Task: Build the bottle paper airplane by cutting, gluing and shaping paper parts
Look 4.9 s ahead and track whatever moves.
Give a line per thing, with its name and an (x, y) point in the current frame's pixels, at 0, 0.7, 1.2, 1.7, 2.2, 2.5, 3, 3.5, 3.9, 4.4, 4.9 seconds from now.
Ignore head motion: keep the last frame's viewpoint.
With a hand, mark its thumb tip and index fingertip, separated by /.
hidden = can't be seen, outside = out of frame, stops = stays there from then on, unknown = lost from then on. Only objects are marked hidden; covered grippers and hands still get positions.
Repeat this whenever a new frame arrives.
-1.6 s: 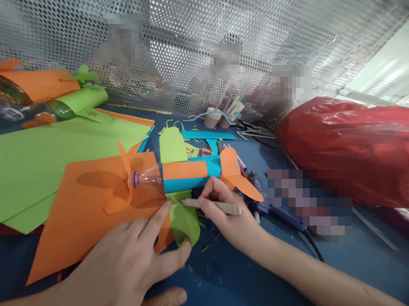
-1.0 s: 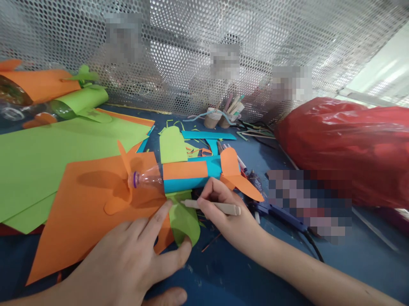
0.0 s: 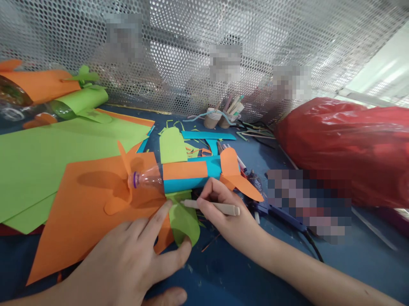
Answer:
right hand: (199, 199)/(205, 204) (202, 199)/(208, 203) (201, 199)/(208, 203) (202, 198)/(208, 202) (204, 190)/(213, 200) (198, 197)/(206, 205) (195, 199)/(206, 207) (192, 202)/(203, 205) (188, 203)/(200, 206) (188, 203)/(200, 206) (192, 198)/(205, 202)

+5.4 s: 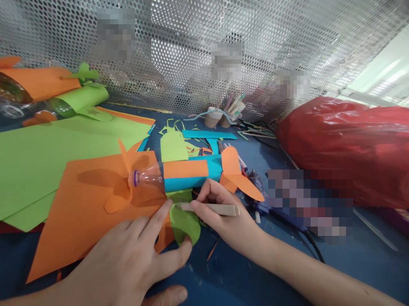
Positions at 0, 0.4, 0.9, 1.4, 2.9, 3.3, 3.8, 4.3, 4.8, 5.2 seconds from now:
right hand: (192, 201)/(202, 206) (191, 201)/(202, 206) (190, 202)/(201, 205) (192, 199)/(204, 204) (194, 199)/(204, 204) (194, 198)/(204, 203) (195, 198)/(205, 203) (195, 199)/(204, 204) (196, 196)/(204, 201) (199, 193)/(206, 201)

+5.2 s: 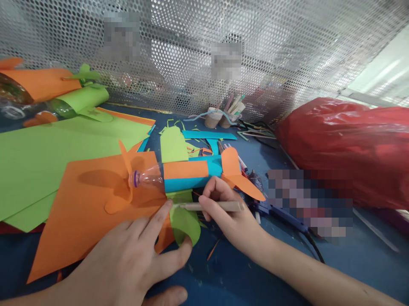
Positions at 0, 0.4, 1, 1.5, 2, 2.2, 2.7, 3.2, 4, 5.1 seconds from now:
light gray marker pen: (212, 207) (211, 207) (211, 207) (210, 208) (209, 208) (209, 208) (208, 208) (211, 208) (228, 214) (213, 210)
right hand: (199, 194)/(207, 201) (198, 196)/(207, 204) (197, 197)/(208, 204) (197, 197)/(207, 205) (195, 197)/(205, 205) (195, 198)/(205, 205) (195, 198)/(205, 205) (196, 196)/(208, 204) (206, 198)/(215, 208) (197, 201)/(206, 206)

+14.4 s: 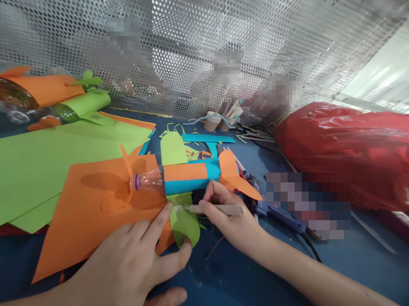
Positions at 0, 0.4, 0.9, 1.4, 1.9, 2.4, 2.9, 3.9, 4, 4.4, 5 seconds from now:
left hand: (179, 280)/(189, 248) (178, 279)/(188, 247) (179, 278)/(189, 246) (178, 280)/(188, 246) (179, 279)/(188, 246) (180, 280)/(189, 246) (180, 280)/(189, 246) (178, 278)/(191, 234) (177, 281)/(189, 235) (178, 280)/(188, 237) (178, 283)/(188, 238)

